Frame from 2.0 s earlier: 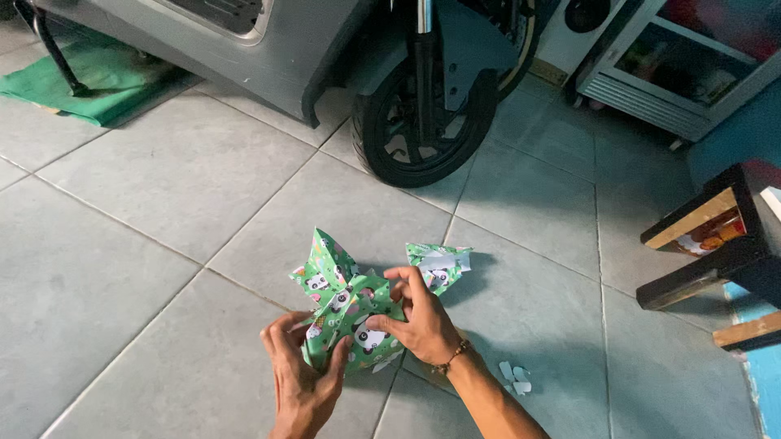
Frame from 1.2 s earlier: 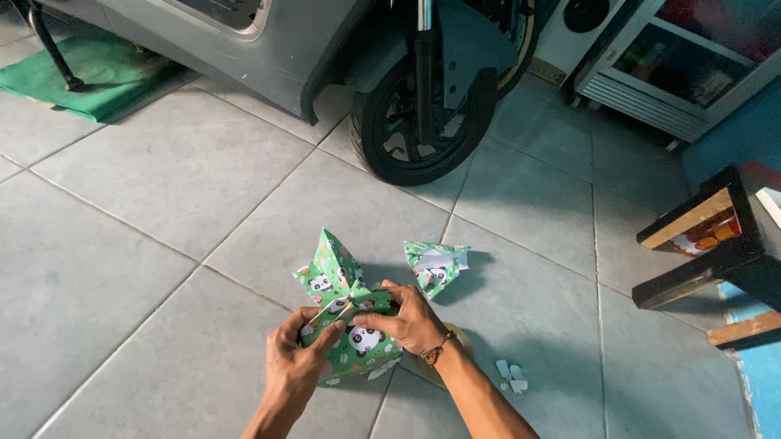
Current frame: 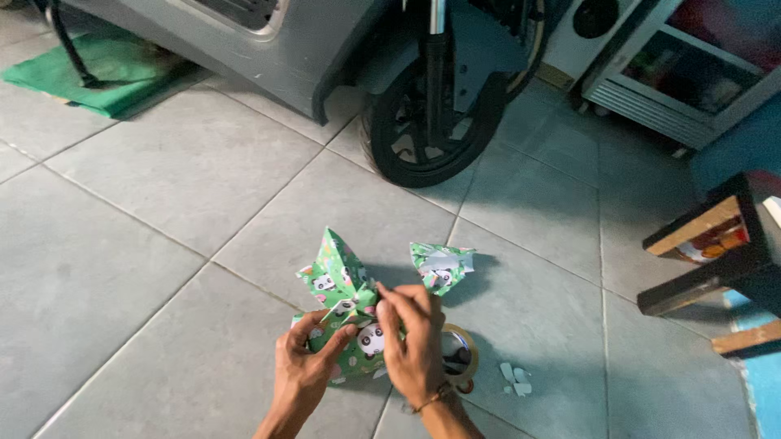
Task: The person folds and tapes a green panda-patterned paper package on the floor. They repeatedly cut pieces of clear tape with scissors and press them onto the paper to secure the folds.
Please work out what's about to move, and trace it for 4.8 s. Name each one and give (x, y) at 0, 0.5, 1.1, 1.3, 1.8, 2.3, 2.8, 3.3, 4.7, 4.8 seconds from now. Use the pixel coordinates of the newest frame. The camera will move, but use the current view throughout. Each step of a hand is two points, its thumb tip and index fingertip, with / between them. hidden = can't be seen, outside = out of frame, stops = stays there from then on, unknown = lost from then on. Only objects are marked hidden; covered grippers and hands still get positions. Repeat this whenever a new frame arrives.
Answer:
right hand: (380, 305)/(380, 290) (351, 316)/(378, 301) (351, 317)/(368, 315) (361, 322)/(371, 308) (360, 328)/(362, 309) (359, 319)/(362, 312) (364, 315)/(381, 293) (373, 310)/(380, 296) (360, 317)/(368, 307) (358, 313)/(367, 307)

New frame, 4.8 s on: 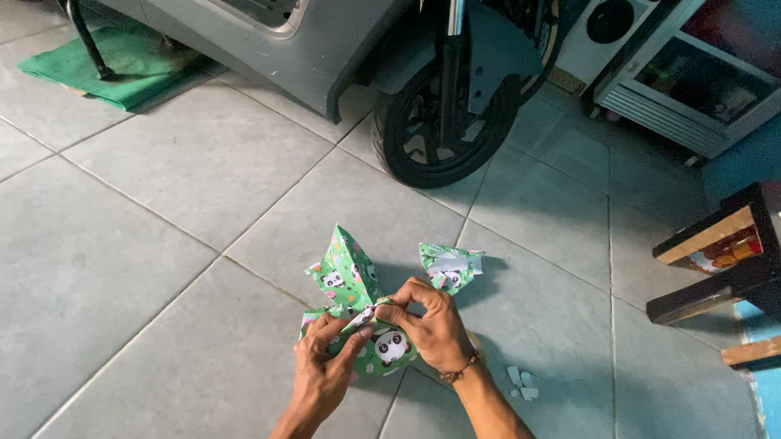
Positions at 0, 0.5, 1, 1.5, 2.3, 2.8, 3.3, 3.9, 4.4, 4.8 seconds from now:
green panda-patterned paper package: (355, 313) (359, 313) (366, 312) (363, 312) (330, 300) (323, 299) stops
roll of clear tape: (464, 357) (464, 357) (464, 357) (464, 357) (459, 362) (446, 348) (430, 407) (427, 375) (416, 356) (407, 349)
left hand: (369, 332)/(364, 323) (366, 326)/(361, 318) (372, 338)/(366, 334) (362, 324)/(361, 326) (329, 309)/(332, 313) (382, 417)/(365, 390) (402, 383)/(419, 376) (399, 384)/(399, 357) (383, 362)/(381, 327) (367, 368)/(364, 339)
right hand: (373, 311)/(382, 306) (377, 322)/(387, 317) (405, 358)/(421, 317) (401, 328)/(396, 318) (431, 365)/(446, 346) (445, 362)/(445, 363) (434, 424)/(436, 423) (401, 392)/(417, 381) (385, 387)/(401, 367) (368, 394)/(385, 365)

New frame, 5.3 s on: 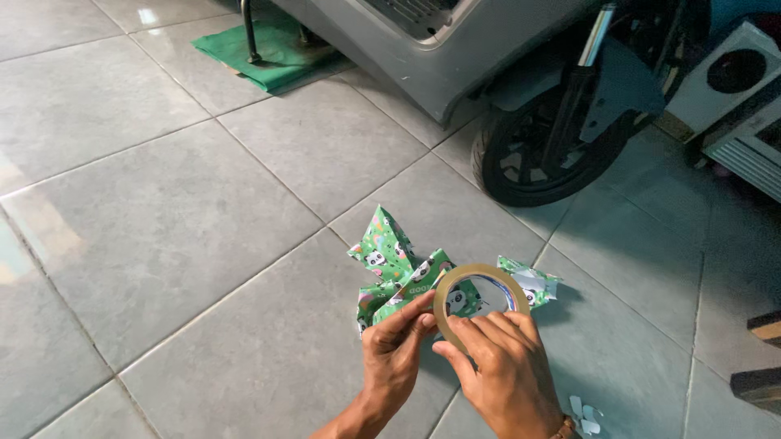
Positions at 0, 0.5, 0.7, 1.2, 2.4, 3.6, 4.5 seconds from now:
roll of clear tape: (481, 310) (478, 311) (470, 323) (491, 349) (469, 327) (459, 328) (457, 334)
left hand: (429, 318)/(431, 294) (433, 324)/(434, 304) (438, 332)/(445, 313) (450, 340)/(463, 345) (438, 331)/(451, 325) (420, 325)/(446, 322) (419, 320)/(450, 323)
right hand: (437, 350)/(449, 320) (439, 345)/(451, 319) (441, 345)/(450, 334) (488, 343)/(498, 350) (507, 312)/(497, 330) (509, 332)/(482, 328) (504, 351)/(478, 335)

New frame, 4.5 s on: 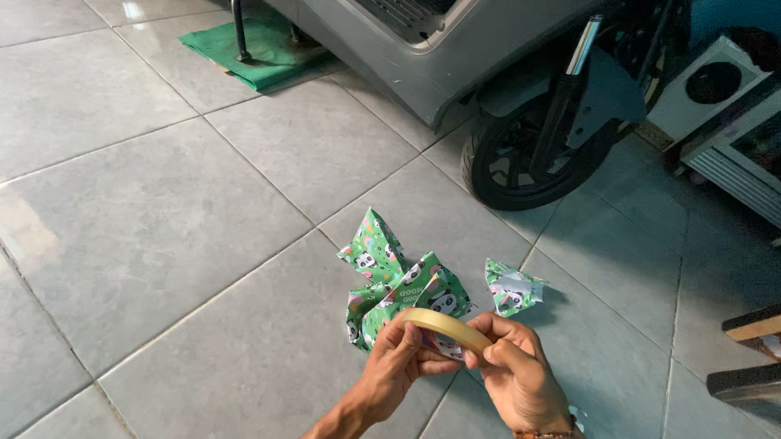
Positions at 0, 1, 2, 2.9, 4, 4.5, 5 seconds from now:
roll of clear tape: (447, 335) (481, 324) (464, 333) (436, 363) (450, 377) (443, 385) (438, 377)
left hand: (409, 322)/(439, 325) (440, 340)/(440, 321) (418, 358)/(426, 342) (424, 333)/(428, 322) (454, 369)/(447, 317) (451, 368)/(449, 311) (450, 372)/(450, 308)
right hand: (492, 352)/(466, 337) (459, 358)/(469, 323) (456, 351)/(478, 332) (434, 395)/(468, 330) (463, 386)/(476, 351) (516, 397)/(510, 362) (529, 410)/(510, 376)

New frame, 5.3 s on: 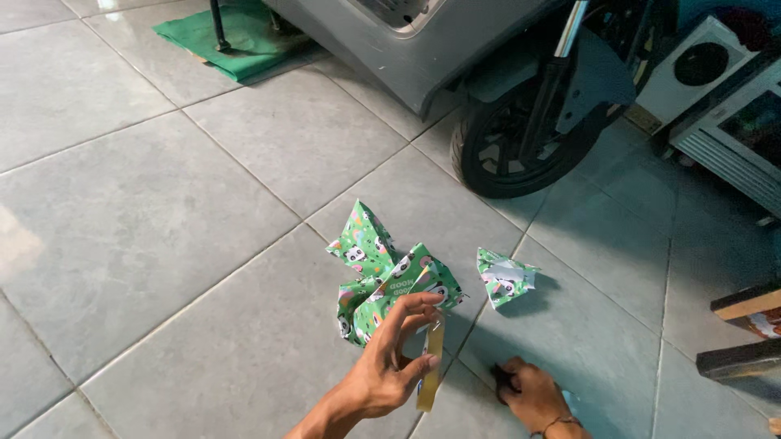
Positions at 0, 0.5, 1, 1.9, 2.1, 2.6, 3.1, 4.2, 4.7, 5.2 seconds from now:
roll of clear tape: (428, 370) (427, 376) (426, 378) (426, 390) (439, 395) (442, 393) (465, 384) stops
black and red scissors: (500, 378) (508, 363) (497, 355) (501, 363) (490, 380) (506, 376) stops
cut piece of clear tape: hidden hidden hidden (441, 311) hidden hidden hidden (441, 281) (463, 228) (442, 250)
left hand: (437, 364)/(442, 300) (437, 370)/(446, 300) (437, 375)/(444, 303) (440, 375)/(442, 298) (447, 386)/(448, 308) (444, 378)/(435, 307) (437, 355)/(412, 288) (426, 363)/(425, 307) (412, 338)/(418, 310) (401, 305)/(392, 297)
right hand: (506, 391)/(507, 369) (532, 392)/(508, 359) (522, 380)/(499, 352) (504, 385)/(497, 359) (493, 398)/(498, 371) (459, 397)/(444, 386) (490, 351)/(483, 345) (449, 287)/(464, 268) (423, 298)/(462, 238) (409, 316)/(437, 259)

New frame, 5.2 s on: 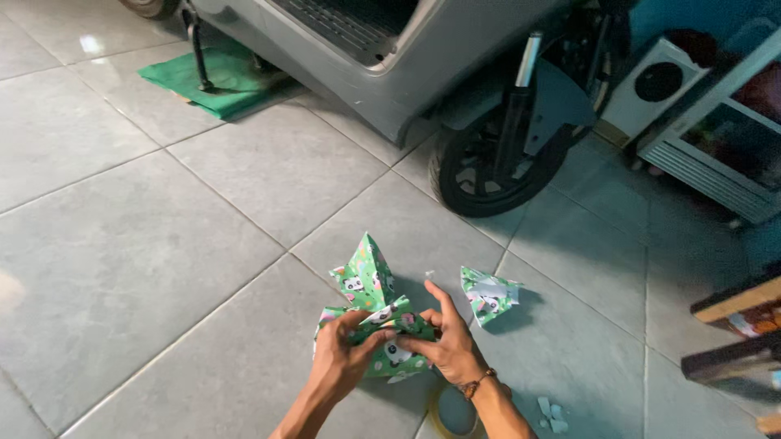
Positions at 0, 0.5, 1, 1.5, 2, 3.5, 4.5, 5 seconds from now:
green panda-patterned paper package: (376, 317) (374, 318) (370, 321) (371, 321) (371, 321) (315, 307) stops
roll of clear tape: (456, 411) (456, 411) (456, 411) (456, 411) (456, 411) (466, 387) (448, 385) (417, 384)
cut piece of clear tape: (430, 274) (424, 276) (424, 331) (414, 335) (414, 340) hidden hidden hidden
left hand: (391, 332)/(383, 324) (392, 333)/(385, 337) (391, 327)/(389, 335) (391, 329)/(387, 337) (390, 328)/(387, 338) (351, 305)/(308, 281) (415, 355)/(425, 351) (406, 359)/(398, 356)
right hand: (400, 342)/(426, 283) (398, 336)/(421, 284) (431, 336)/(432, 342) (417, 344)/(429, 349) (419, 343)/(442, 349) (440, 396)/(454, 391) (460, 411)/(465, 398) (428, 418)/(429, 410)

